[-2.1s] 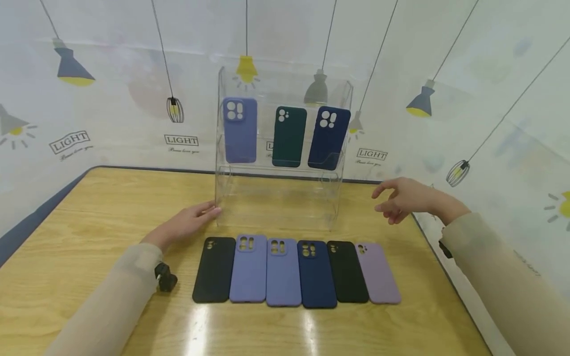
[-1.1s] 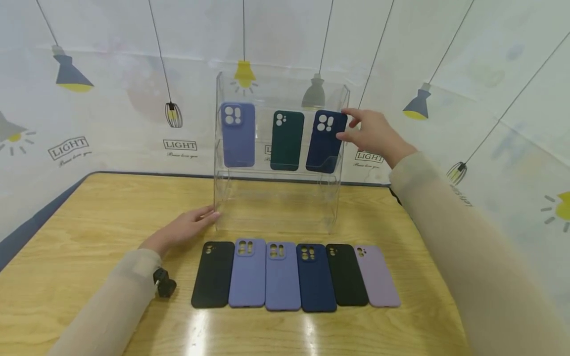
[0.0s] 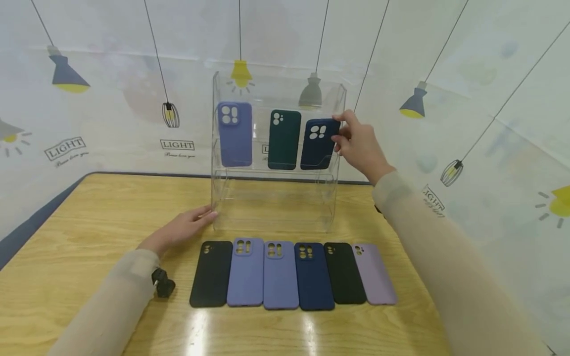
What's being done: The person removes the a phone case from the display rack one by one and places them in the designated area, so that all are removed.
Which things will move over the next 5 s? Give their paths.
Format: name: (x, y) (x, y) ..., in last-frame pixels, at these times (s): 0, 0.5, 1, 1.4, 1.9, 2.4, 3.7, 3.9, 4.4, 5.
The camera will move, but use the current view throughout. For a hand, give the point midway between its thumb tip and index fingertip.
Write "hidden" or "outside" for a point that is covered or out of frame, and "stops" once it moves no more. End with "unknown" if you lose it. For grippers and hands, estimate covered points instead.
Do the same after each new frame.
navy blue phone case: (320, 144) (348, 114) (390, 185) (404, 240) (407, 267) (403, 270) hidden hidden hidden hidden
right hand: (331, 129) (364, 100) (396, 161) (400, 212) (400, 239) (396, 243) (321, 202) (320, 205) unknown

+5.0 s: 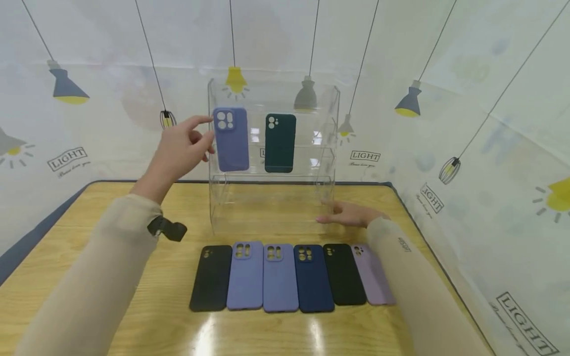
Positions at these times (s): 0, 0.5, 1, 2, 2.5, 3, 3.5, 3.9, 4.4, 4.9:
dark green phone case: (280, 143) (280, 143) (280, 143) (280, 130) (284, 123) (264, 189) (196, 229) (172, 273) (178, 278) (181, 279)
left hand: (221, 128) (271, 116) (275, 127) (271, 118) (271, 112) (249, 173) (182, 212) (167, 246) (177, 253) (176, 252)

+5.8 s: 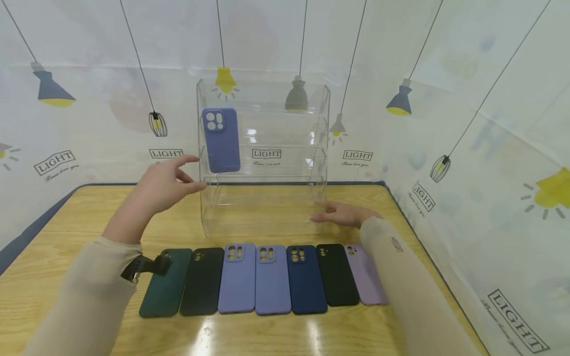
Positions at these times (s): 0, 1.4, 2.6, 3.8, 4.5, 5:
periwinkle purple phone case: (222, 140) (222, 140) (223, 141) (223, 138) (195, 146) (136, 220)
left hand: (209, 172) (227, 126) (226, 126) (220, 123) (183, 126) (135, 192)

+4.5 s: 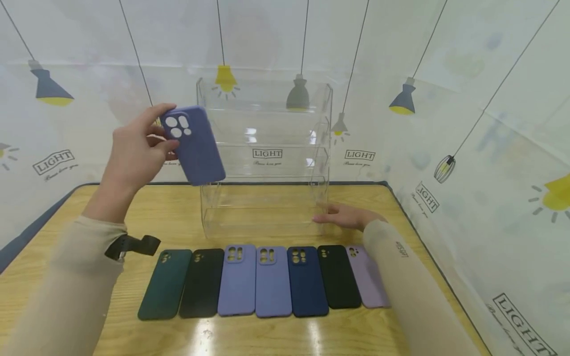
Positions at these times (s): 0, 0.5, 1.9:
periwinkle purple phone case: (194, 145) (135, 221) (127, 284)
left hand: (182, 125) (134, 192) (137, 254)

